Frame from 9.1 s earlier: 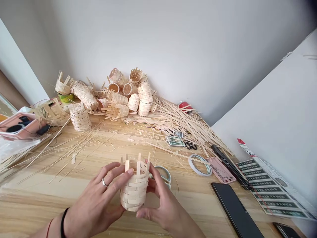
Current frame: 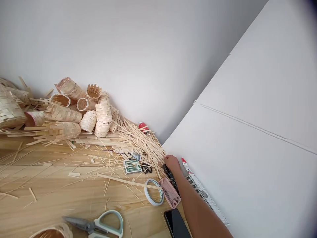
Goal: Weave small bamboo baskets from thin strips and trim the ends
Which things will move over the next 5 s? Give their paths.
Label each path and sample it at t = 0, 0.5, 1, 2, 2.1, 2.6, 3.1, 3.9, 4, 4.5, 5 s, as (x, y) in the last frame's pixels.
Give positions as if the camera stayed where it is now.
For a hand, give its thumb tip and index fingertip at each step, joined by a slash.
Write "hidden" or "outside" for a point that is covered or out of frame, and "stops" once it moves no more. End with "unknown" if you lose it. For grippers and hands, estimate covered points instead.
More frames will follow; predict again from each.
flat bamboo strip: hidden hidden (179, 159) outside outside outside outside outside outside outside outside
right hand: (161, 157)/(164, 156) (162, 158)/(165, 157) (179, 155)/(180, 156) outside outside outside outside outside outside outside outside

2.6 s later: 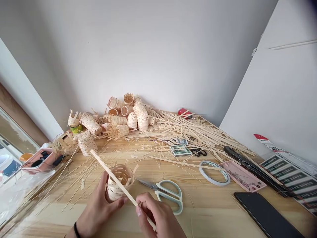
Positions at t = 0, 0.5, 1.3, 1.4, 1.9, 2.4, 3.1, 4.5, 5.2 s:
unfinished woven bamboo basket: (119, 184) (119, 189) (119, 192) (119, 192) (128, 201) (131, 203) (132, 204) (120, 192) (122, 194)
flat bamboo strip: (123, 188) (127, 185) (126, 186) (127, 184) (139, 182) (136, 181) (143, 195) (129, 186) (136, 195)
left hand: (126, 195)/(119, 171) (124, 196)/(114, 172) (123, 198)/(116, 176) (124, 198)/(117, 176) (126, 208)/(134, 186) (130, 214)/(141, 193) (133, 215)/(139, 195) (123, 195)/(117, 173) (126, 201)/(120, 176)
right hand: (138, 206)/(138, 213) (137, 206)/(136, 208) (139, 206)/(137, 210) (140, 206)/(138, 210) (143, 196)/(142, 207) (141, 198)/(141, 210) (143, 199)/(152, 219) (142, 196)/(140, 204) (136, 202)/(139, 210)

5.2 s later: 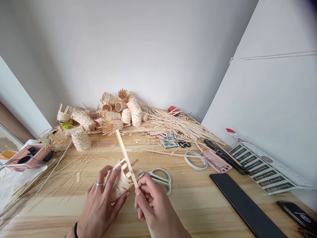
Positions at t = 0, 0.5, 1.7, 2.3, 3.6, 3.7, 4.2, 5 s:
unfinished woven bamboo basket: (120, 182) (117, 180) (119, 176) (115, 176) (114, 177) (113, 177) (115, 177) (118, 186)
flat bamboo strip: (134, 181) (129, 176) (126, 181) (127, 176) (132, 176) (132, 177) (132, 174) (137, 170)
left hand: (124, 188)/(118, 167) (120, 184)/(115, 163) (120, 184)/(113, 160) (117, 183)/(110, 158) (118, 182)/(113, 159) (117, 180)/(111, 157) (116, 181)/(111, 160) (115, 189)/(116, 164)
right hand: (135, 187)/(137, 193) (139, 185)/(141, 196) (140, 186)/(138, 197) (142, 184)/(137, 186) (145, 184)/(139, 187) (146, 185)/(140, 188) (148, 179)/(140, 179) (155, 172)/(146, 171)

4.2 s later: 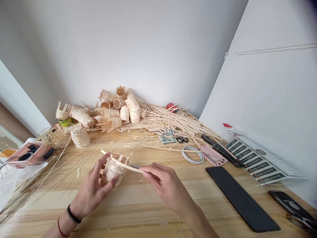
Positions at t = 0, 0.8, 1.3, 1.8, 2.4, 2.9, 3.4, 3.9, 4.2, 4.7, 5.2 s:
unfinished woven bamboo basket: (114, 172) (117, 180) (117, 178) (118, 180) (119, 179) (119, 180) stops
flat bamboo strip: (130, 168) (135, 164) (130, 167) (128, 169) (130, 167) (130, 167) (130, 173) (130, 172) (130, 172) (131, 174) (129, 176)
left hand: (115, 175)/(110, 155) (114, 183)/(115, 160) (115, 179)/(110, 155) (117, 181)/(111, 157) (118, 182)/(110, 156) (117, 182)/(112, 159) (118, 186)/(116, 163) (120, 185)/(116, 162) (120, 184)/(116, 162) (117, 186)/(120, 166) (121, 187)/(120, 167)
right hand: (146, 172)/(138, 173) (153, 166)/(144, 165) (145, 170)/(137, 171) (144, 172)/(136, 171) (146, 172)/(139, 174) (146, 173)/(141, 177) (142, 176)/(141, 185) (142, 175)/(141, 181) (142, 177)/(142, 184) (141, 175)/(140, 183) (138, 177)/(136, 184)

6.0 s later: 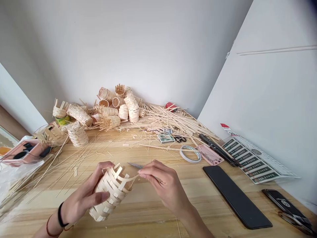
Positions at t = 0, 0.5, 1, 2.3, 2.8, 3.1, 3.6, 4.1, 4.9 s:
unfinished woven bamboo basket: (109, 194) (109, 196) (111, 192) (114, 186) (114, 185) (115, 185) (116, 184) (116, 181) (113, 177)
flat bamboo strip: (127, 180) (127, 181) (129, 178) (128, 172) (128, 172) (128, 172) (128, 172) (125, 177) (126, 170)
left hand: (108, 191)/(113, 168) (108, 192)/(114, 170) (108, 187)/(113, 165) (109, 181)/(113, 163) (110, 179)/(116, 162) (110, 182)/(115, 163) (113, 187)/(117, 162) (117, 191)/(113, 162) (116, 189)/(99, 166)
right hand: (143, 172)/(137, 175) (143, 172)/(136, 174) (141, 174)/(135, 174) (137, 172)/(136, 175) (137, 172)/(135, 176) (138, 172)/(137, 175) (141, 171)/(137, 164) (136, 178)/(132, 177) (138, 177)/(132, 174)

